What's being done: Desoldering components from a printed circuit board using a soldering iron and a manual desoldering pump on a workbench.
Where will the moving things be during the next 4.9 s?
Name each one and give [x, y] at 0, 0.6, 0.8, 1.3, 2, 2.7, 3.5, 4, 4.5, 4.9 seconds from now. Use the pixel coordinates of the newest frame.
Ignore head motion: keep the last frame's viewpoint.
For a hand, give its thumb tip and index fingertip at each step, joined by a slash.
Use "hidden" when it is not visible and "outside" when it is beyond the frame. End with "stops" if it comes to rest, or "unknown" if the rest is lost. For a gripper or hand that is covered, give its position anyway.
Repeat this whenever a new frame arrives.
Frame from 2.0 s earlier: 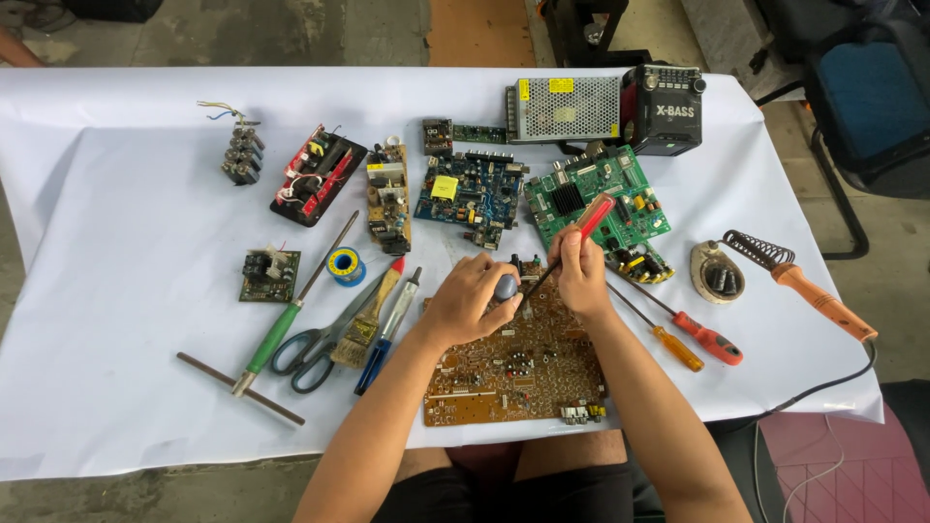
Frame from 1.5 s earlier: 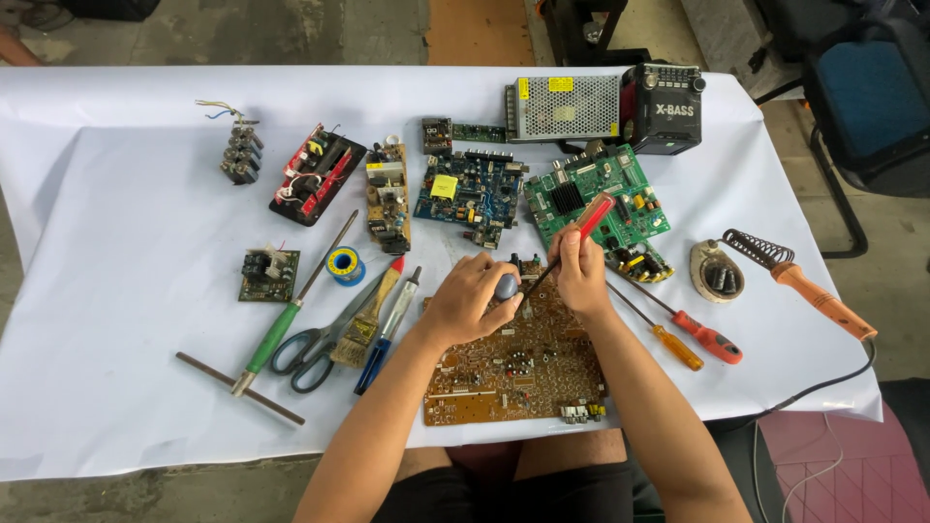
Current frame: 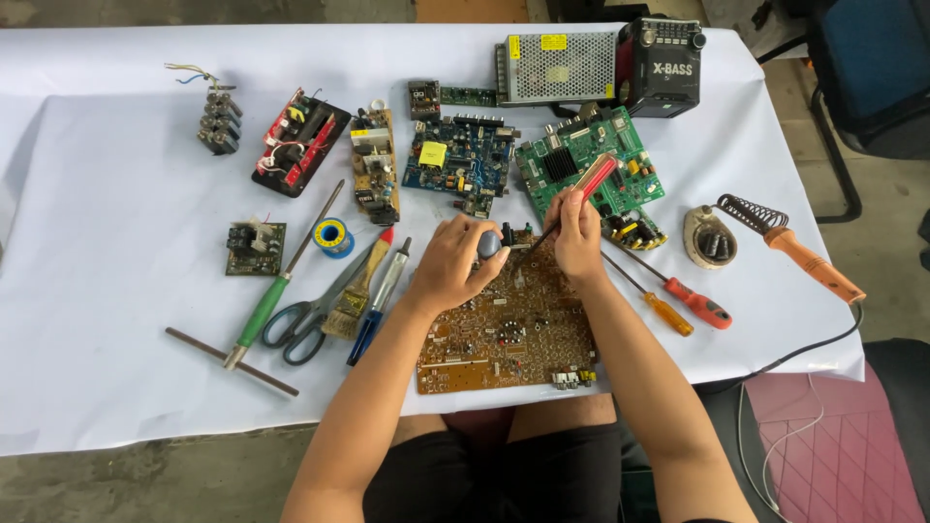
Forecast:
left hand: [507, 255]/[502, 236] [509, 255]/[503, 240] [512, 258]/[505, 242] [513, 264]/[507, 246] [511, 258]/[506, 240] [508, 260]/[505, 246] stops

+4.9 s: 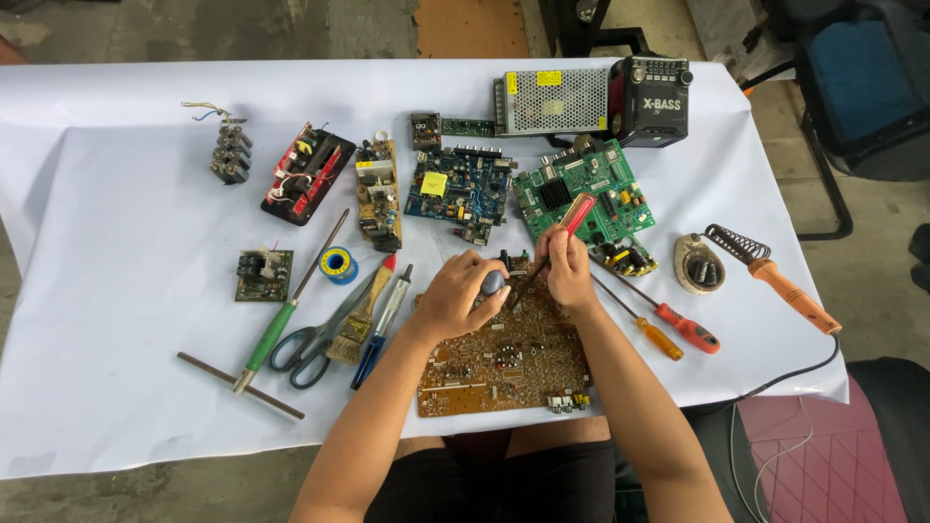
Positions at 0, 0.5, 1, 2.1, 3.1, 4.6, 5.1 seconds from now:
red-handled soldering iron: [559, 238] [560, 237] [559, 237] [585, 232] [576, 229] stops
right hand: [566, 230]/[541, 253] [567, 229]/[542, 251] [566, 230]/[541, 252] [594, 217]/[567, 242] [579, 218]/[555, 244] stops

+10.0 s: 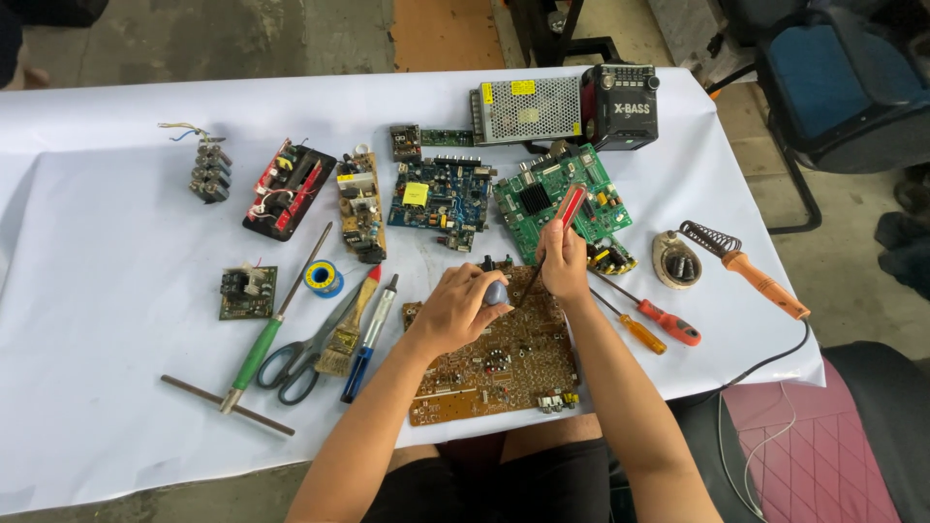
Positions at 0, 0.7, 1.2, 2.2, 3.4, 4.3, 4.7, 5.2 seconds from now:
red-handled soldering iron: [558, 230] [558, 231] [564, 230] [553, 241] [537, 257] [546, 255] [547, 253] [560, 240]
blue-grey desoldering pump: [494, 293] [492, 290] [483, 282] [470, 284] [457, 264] [469, 272] stops
left hand: [509, 309]/[506, 282] [506, 304]/[502, 279] [499, 295]/[494, 271] [487, 289]/[484, 274] [475, 267]/[464, 252] [483, 277]/[478, 261] stops
right hand: [558, 221]/[540, 255] [561, 220]/[541, 254] [562, 220]/[542, 252] [554, 229]/[536, 239] [520, 247]/[514, 252] [535, 246]/[528, 263] [535, 245]/[528, 265] [568, 229]/[541, 242]

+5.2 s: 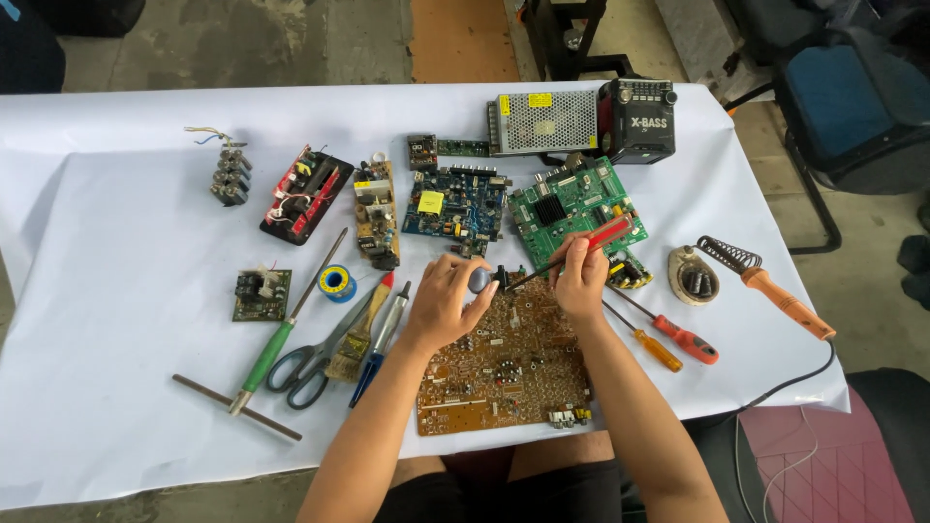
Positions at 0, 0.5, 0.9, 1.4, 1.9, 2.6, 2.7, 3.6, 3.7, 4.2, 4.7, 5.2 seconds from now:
red-handled soldering iron: [577, 251] [566, 255] [564, 256] [564, 256] [563, 257] [563, 256] [562, 256] [563, 254] [563, 255] [562, 255] [562, 257] [554, 261]
right hand: [586, 240]/[557, 253] [562, 247]/[544, 262] [556, 250]/[541, 267] [557, 249]/[541, 265] [555, 251]/[540, 266] [555, 250]/[540, 267] [555, 251]/[541, 266] [555, 249]/[540, 267] [555, 251]/[541, 265] [554, 250]/[539, 270] [555, 250]/[538, 268] [548, 255]/[532, 273]

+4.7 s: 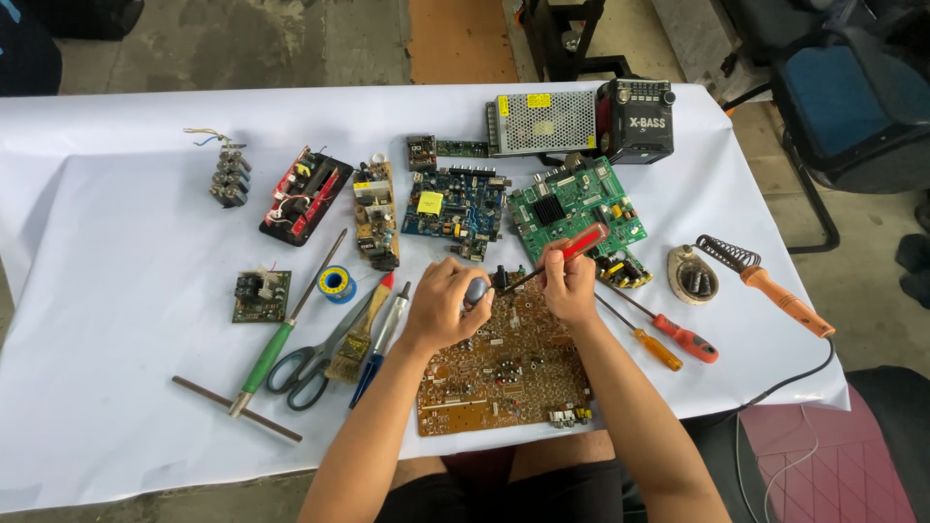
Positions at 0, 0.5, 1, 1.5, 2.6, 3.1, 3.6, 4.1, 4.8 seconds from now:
red-handled soldering iron: [561, 257] [552, 261] [555, 259] [554, 260] [548, 265] [545, 269] [542, 273] [539, 274] [549, 267]
right hand: [553, 250]/[537, 268] [547, 254]/[530, 273] [557, 253]/[535, 273] [553, 256]/[534, 272] [539, 262]/[526, 277] [534, 266]/[524, 277] [529, 268]/[520, 280] [524, 271]/[517, 280] [539, 265]/[529, 276]

